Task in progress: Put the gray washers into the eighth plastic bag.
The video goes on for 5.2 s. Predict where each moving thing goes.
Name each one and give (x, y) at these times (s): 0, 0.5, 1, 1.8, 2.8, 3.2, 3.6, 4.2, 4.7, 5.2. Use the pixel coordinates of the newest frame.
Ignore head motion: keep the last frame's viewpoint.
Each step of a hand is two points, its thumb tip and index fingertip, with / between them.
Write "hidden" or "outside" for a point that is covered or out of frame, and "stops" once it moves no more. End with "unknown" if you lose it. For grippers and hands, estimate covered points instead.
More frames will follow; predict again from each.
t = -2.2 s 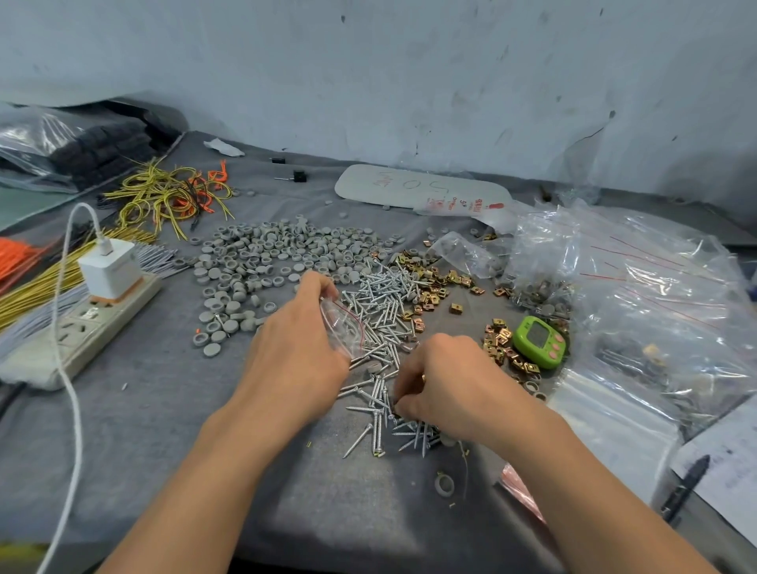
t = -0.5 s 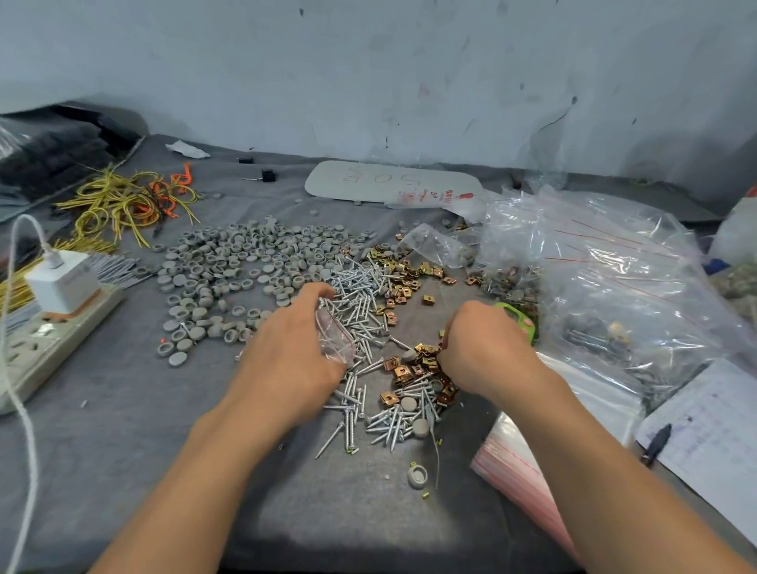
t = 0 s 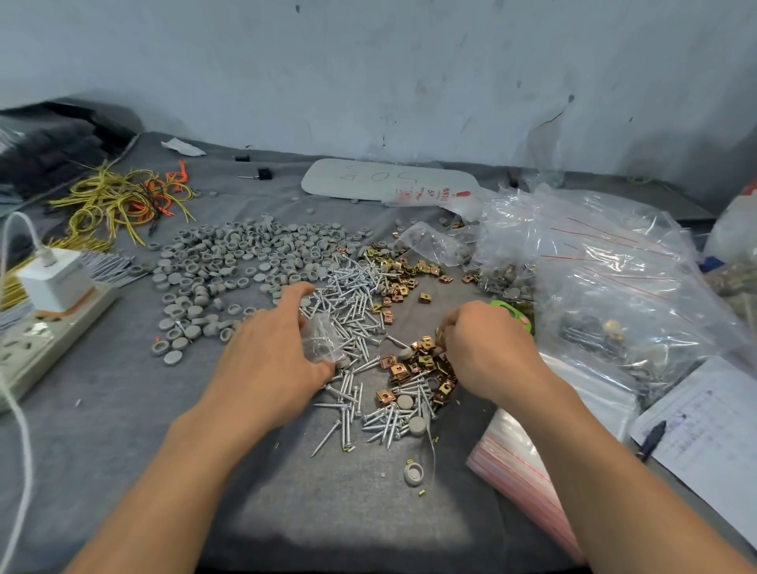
clear zip bag with hardware: (323, 338) (321, 339) (325, 338) (320, 339) (297, 344) (297, 338) (251, 328) (224, 325) (280, 310) (286, 302)
small brass metal sheets: (442, 335) (433, 327) (421, 318) hidden hidden hidden hidden hidden hidden hidden
left hand: (343, 359)/(312, 278) (339, 356)/(312, 274) (343, 359)/(320, 276) (334, 349)/(336, 324) (303, 357)/(305, 311) (323, 357)/(313, 314) (279, 320)/(264, 267) (234, 294)/(236, 261) (281, 333)/(267, 258) (312, 316)/(294, 281)
right hand: (457, 340)/(446, 349) (434, 320)/(445, 344) (420, 337)/(401, 314) (315, 326)/(298, 322) (321, 342)/(316, 340) (301, 314)/(298, 304) (353, 267)/(353, 262) (321, 288)/(314, 282) (322, 277)/(320, 272) (327, 273)/(315, 264)

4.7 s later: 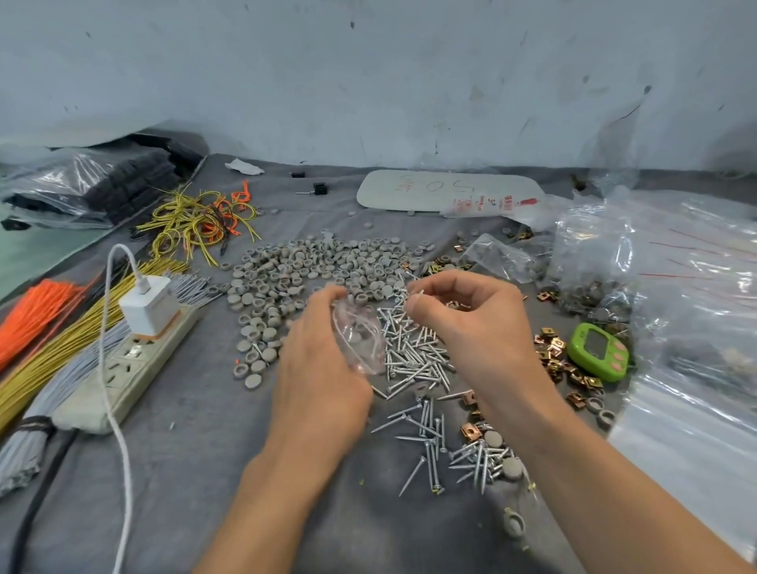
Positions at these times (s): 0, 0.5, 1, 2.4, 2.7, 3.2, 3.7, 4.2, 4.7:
clear zip bag with hardware: (358, 337) (367, 330) (360, 348) (372, 340) (377, 343) (383, 345) (378, 346) (379, 350) (382, 353)
left hand: (359, 361)/(346, 285) (393, 345)/(375, 310) (378, 356)/(361, 323) (389, 354)/(371, 325) (392, 358)/(376, 328) (401, 357)/(380, 328) (393, 361)/(374, 324) (397, 365)/(375, 329) (400, 363)/(380, 328)
right hand: (405, 305)/(406, 302) (410, 301)/(399, 293) (447, 378)/(431, 363) (450, 370)/(438, 374) (436, 376)/(421, 371) (441, 363)/(433, 362) (465, 378)/(442, 378) (451, 381)/(445, 382) (461, 377)/(455, 391)

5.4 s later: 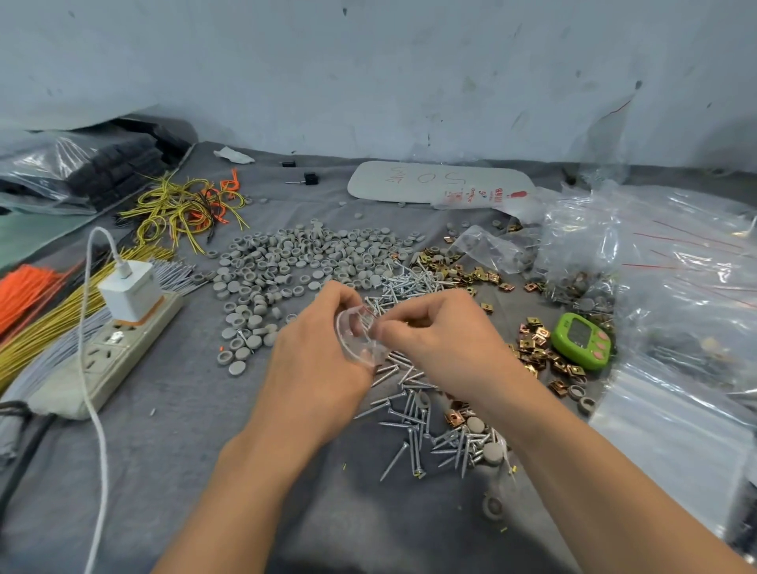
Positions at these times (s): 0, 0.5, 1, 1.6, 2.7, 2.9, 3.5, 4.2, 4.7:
clear zip bag with hardware: (360, 336) (340, 317) (365, 333) (325, 305) (364, 319) (342, 311) (365, 324) (344, 309) (379, 359)
silver screw: hidden (414, 379) (374, 326) hidden hidden hidden hidden hidden hidden
left hand: (379, 345)/(361, 319) (349, 321)/(335, 303) (373, 340)/(367, 300) (353, 324)/(308, 259) (378, 326)/(360, 293) (348, 327)/(335, 288) (369, 323)/(357, 296) (374, 334)/(343, 267) (382, 337)/(364, 311)
right hand: (373, 327)/(368, 335) (423, 366)/(428, 376) (383, 324)/(369, 318) (423, 366)/(402, 360) (400, 290)/(386, 297) (417, 371)/(408, 365) (421, 305)/(415, 317) (351, 332)/(349, 310) (421, 300)/(419, 267)

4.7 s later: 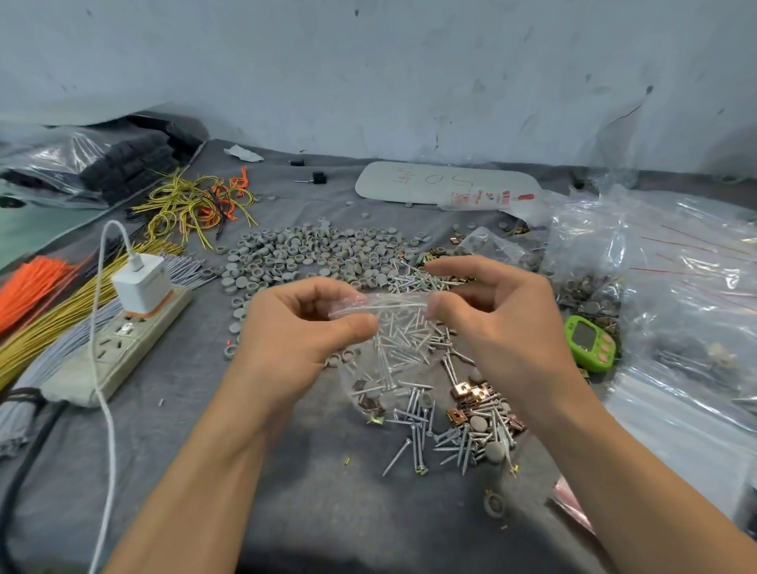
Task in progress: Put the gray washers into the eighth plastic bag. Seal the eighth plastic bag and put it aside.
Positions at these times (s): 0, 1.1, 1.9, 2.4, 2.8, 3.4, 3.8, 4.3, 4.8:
left hand: (388, 333)/(370, 308) (352, 303)/(352, 291) (391, 310)/(395, 304) (373, 303)/(372, 303) (371, 307)/(367, 304) (386, 310)/(391, 307) (388, 310)/(386, 306) (388, 309)/(387, 309) (383, 303)/(380, 300)
right hand: (427, 298)/(426, 266) (422, 300)/(428, 316) (386, 305)/(392, 317) (390, 313)/(389, 303) (391, 292)/(397, 315) (381, 311)/(387, 313) (385, 313)/(384, 309) (388, 313)/(389, 313) (388, 307)/(393, 306)

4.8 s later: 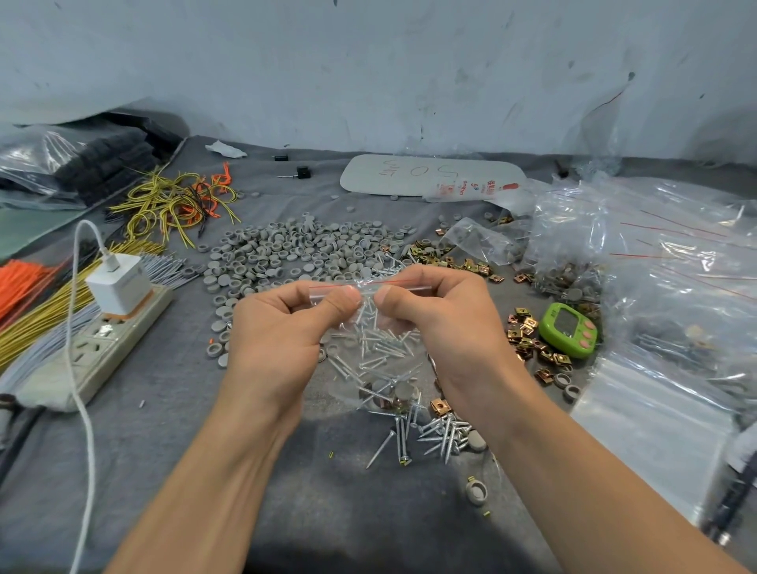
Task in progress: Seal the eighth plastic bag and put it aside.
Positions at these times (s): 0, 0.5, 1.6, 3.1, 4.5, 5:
clear zip bag with hardware: (376, 349) (377, 351) (370, 356) (631, 327) hidden hidden
left hand: (360, 296)/(358, 293) (357, 282)/(373, 294) (366, 306)/(364, 299) (597, 318)/(575, 274) (657, 497)/(652, 453) (629, 487)/(628, 483)
right hand: (367, 300)/(371, 298) (367, 302)/(372, 302) (369, 307)/(374, 310) (618, 282)/(622, 263) (663, 373)/(635, 374) (645, 376)/(618, 380)

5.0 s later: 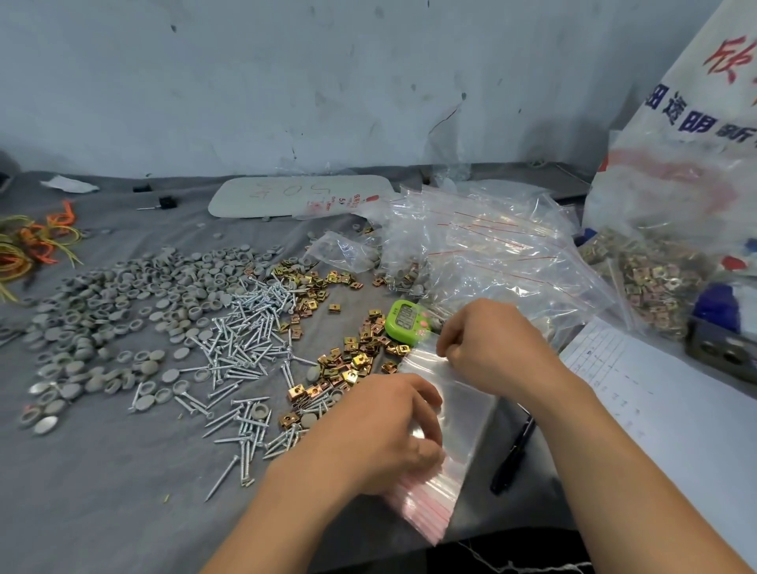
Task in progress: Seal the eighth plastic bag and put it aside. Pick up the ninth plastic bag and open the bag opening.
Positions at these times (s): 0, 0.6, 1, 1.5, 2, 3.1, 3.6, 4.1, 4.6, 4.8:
empty clear zip bag: (459, 426) (451, 426) (452, 433) (446, 438) (373, 322) (235, 358) (246, 367) (195, 330) (240, 368) (237, 391)
stack of empty zip bags: (447, 447) (447, 447) (447, 447) (447, 447) (405, 426) (310, 422) stops
left hand: (445, 450)/(445, 447) (427, 446)/(440, 445) (420, 459)/(432, 456) (422, 423)/(427, 431) (333, 315)/(348, 319) (243, 341)/(264, 332) (221, 378)/(234, 372) (249, 373)/(243, 363) (271, 387)/(241, 393) (249, 368)/(247, 370)
right hand: (460, 352)/(440, 360) (455, 363)/(438, 372) (454, 370)/(436, 377) (455, 371)/(434, 380) (389, 417)/(392, 394) (242, 336)/(239, 336) (262, 351)/(269, 339) (224, 331)/(235, 360) (241, 346)/(257, 389) (236, 336)/(247, 375)

